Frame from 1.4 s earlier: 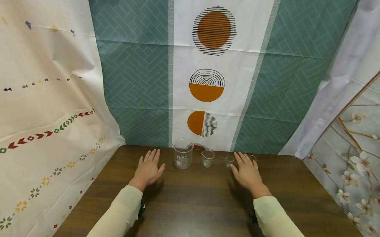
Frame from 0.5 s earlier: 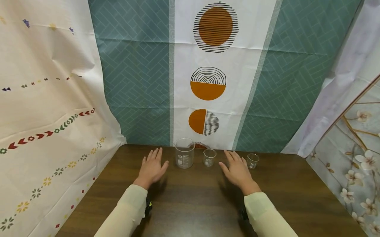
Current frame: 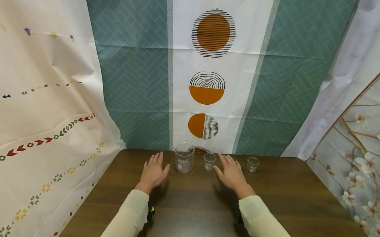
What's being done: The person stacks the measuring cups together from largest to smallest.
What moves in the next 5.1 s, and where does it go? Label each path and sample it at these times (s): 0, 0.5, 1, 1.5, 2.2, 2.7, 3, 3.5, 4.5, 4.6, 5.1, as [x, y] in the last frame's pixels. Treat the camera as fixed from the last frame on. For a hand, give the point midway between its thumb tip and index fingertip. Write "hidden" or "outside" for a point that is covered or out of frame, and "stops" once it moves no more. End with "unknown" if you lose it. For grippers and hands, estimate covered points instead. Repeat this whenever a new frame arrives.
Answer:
left hand: [163, 158] [164, 157] [162, 157] [163, 157] [165, 156] [167, 156] [170, 156] [173, 156] [179, 154] stops
right hand: [215, 160] [208, 160] [201, 160] [197, 158] [193, 156] [192, 155] [191, 154] [190, 155] stops

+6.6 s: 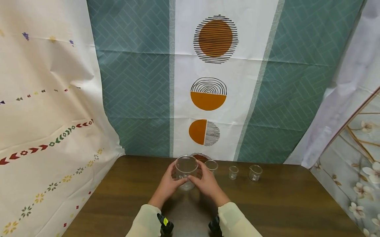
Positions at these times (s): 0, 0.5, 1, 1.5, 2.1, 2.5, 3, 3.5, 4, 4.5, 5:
large glass beaker: [186, 172] [189, 175] [191, 181] [193, 188] [194, 194] stops
left hand: [181, 169] [183, 173] [185, 179] [187, 185] [188, 192] [187, 194] [187, 193] [187, 192] [189, 189] [192, 189] [192, 190]
right hand: [190, 168] [193, 173] [196, 179] [198, 185] [199, 191] [198, 194] [199, 193] stops

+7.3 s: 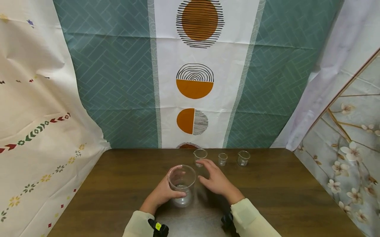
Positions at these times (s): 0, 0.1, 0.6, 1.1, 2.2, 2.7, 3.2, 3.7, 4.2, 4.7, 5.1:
right hand: [196, 169] [195, 168] [195, 164] [196, 162] [198, 158] [199, 156] [199, 156] [198, 155] [196, 154] stops

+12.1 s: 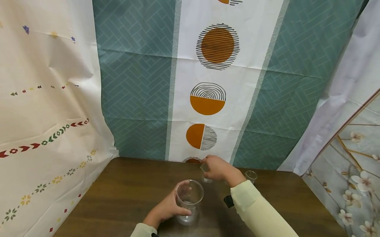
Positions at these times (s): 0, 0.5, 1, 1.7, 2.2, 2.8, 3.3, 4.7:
medium glass beaker: [207, 172] [206, 173] [206, 173] [205, 174] [204, 174] [203, 174] [200, 176] [193, 182]
right hand: [201, 170] [200, 171] [200, 171] [199, 171] [198, 171] [196, 171] [194, 172] [186, 178]

